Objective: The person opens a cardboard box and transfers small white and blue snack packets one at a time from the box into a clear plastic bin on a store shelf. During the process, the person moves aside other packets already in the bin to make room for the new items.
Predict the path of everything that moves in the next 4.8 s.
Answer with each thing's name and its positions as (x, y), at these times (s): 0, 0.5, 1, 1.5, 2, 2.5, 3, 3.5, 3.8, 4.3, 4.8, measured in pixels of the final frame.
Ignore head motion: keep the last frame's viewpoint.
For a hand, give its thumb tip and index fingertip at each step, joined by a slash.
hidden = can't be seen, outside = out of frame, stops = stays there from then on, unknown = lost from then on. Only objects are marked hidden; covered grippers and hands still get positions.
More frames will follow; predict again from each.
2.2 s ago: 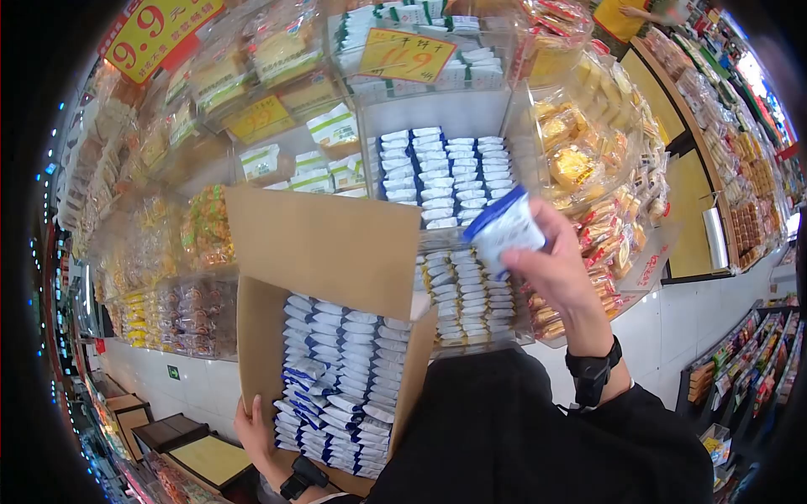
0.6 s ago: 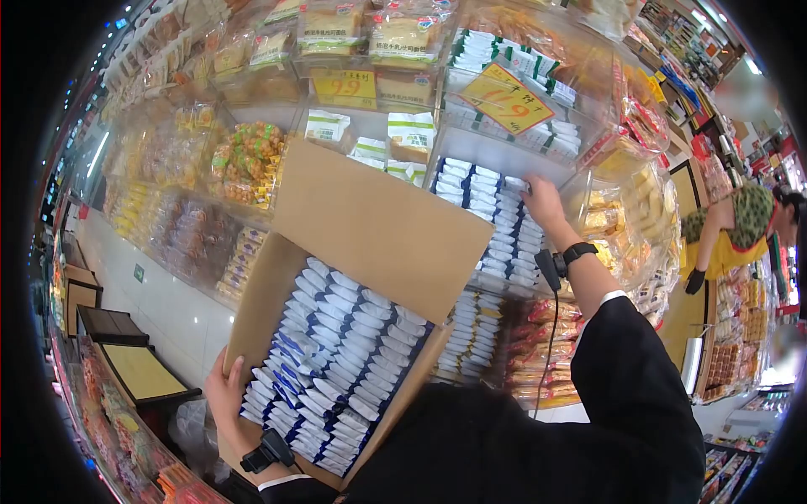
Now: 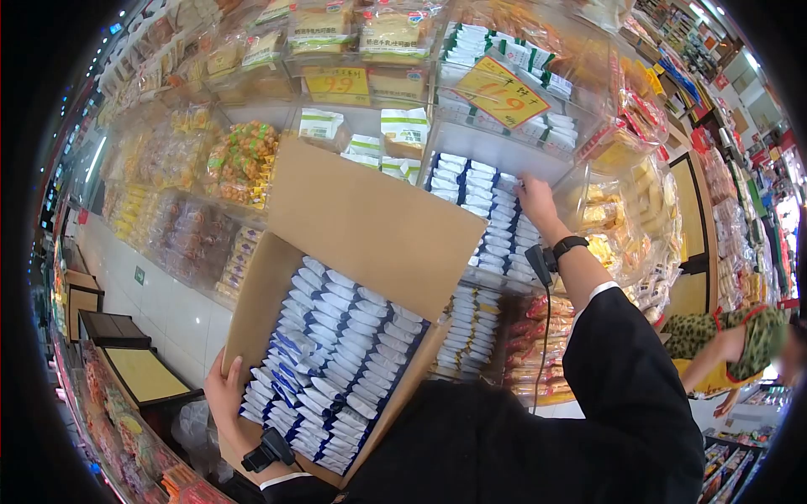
open cardboard box of snack packets: (338, 338) (337, 336) (334, 340) (316, 360) (322, 350) (311, 338) (313, 336) (324, 338) (325, 342) (326, 342) (328, 355)
white and blue snack packet: hidden hidden hidden (294, 346) (351, 370) (574, 232) (514, 188) (512, 182) (509, 181) (508, 180) (542, 242)
left hand: (237, 359)/(227, 347) (237, 359)/(227, 348) (236, 359)/(226, 348) (238, 359)/(227, 347) (237, 360)/(228, 348) (241, 355)/(234, 353) (241, 365)/(237, 360) (241, 364)/(233, 352) stops
right hand: (514, 186)/(519, 178) (515, 194)/(525, 194) (366, 329)/(371, 321) (308, 364)/(288, 339) (369, 392)/(330, 319) (569, 234)/(576, 218) (522, 194)/(520, 187) (518, 194)/(520, 188) (515, 192)/(518, 182) (515, 192)/(517, 183) (391, 368)/(384, 362)

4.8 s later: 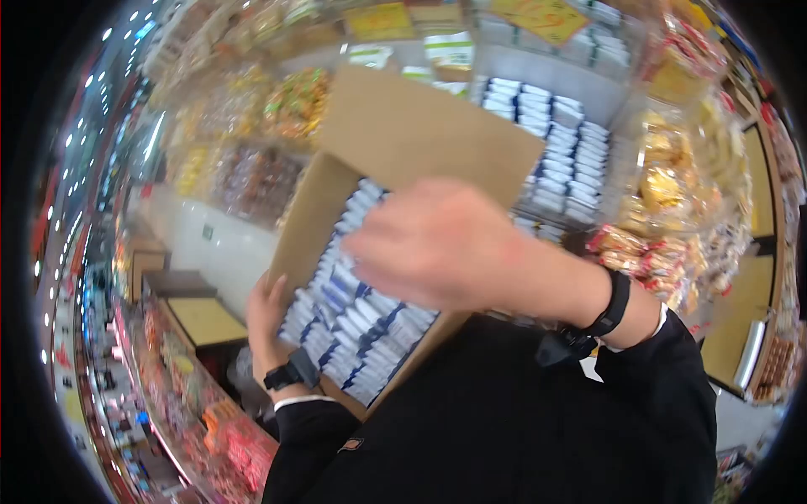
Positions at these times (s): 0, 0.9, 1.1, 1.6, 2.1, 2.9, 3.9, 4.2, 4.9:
open cardboard box of snack packets: (372, 277) (383, 293) (383, 286) (388, 276) (391, 277) (390, 270) (355, 276) (365, 266) (362, 260)
white and blue snack packet: hidden (344, 302) (392, 340) (600, 126) (559, 113) hidden hidden hidden hidden
white and blue snack packet: hidden hidden hidden hidden hidden hidden (315, 262) (542, 224) (570, 131)
left hand: (280, 281)/(275, 273) (298, 287)/(289, 273) (297, 287)/(291, 273) (292, 289)/(288, 277) (292, 288)/(286, 276) (288, 286)/(281, 275) (277, 263)/(272, 253) (269, 266)/(266, 254) (266, 272)/(261, 264)
right hand: (398, 247)/(389, 238) (371, 294)/(355, 276) (401, 367)/(387, 291) (615, 125)/(616, 131) (564, 128)/(567, 121) (609, 81)/(604, 81) (329, 279)/(310, 244) (523, 245)/(548, 202) (581, 139)/(579, 129)

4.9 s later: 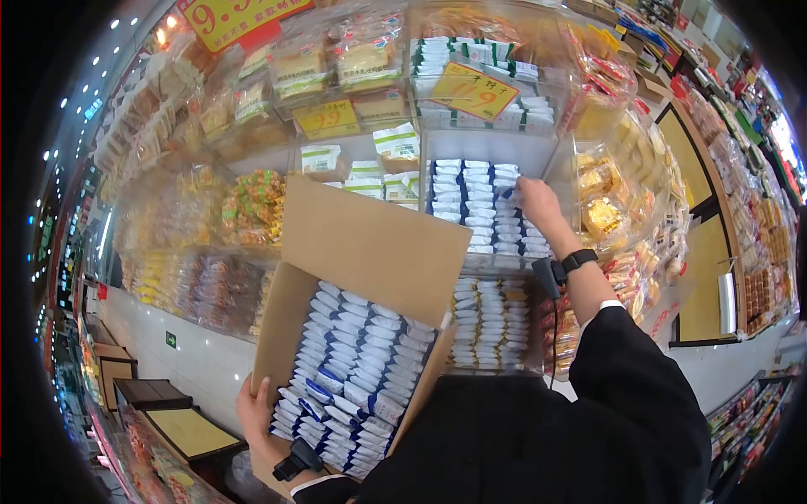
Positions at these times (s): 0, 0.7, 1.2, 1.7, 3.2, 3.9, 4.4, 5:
open cardboard box of snack packets: (353, 353) (356, 353) (336, 368) (338, 365) (348, 350) (339, 356) (338, 368) (352, 356)
white and blue snack packet: (512, 193) (526, 182) hidden hidden hidden hidden hidden hidden
white and blue snack packet: hidden hidden (294, 405) (316, 381) (524, 200) hidden hidden hidden
white and blue snack packet: hidden hidden hidden hidden hidden hidden (319, 387) (495, 257)
right hand: (523, 197)/(520, 189) (521, 183)/(522, 175) (316, 396)/(304, 391) (333, 390)/(324, 376) (510, 208)/(515, 195) (483, 243)/(486, 228) (330, 383)/(320, 378) (506, 270)/(503, 238)

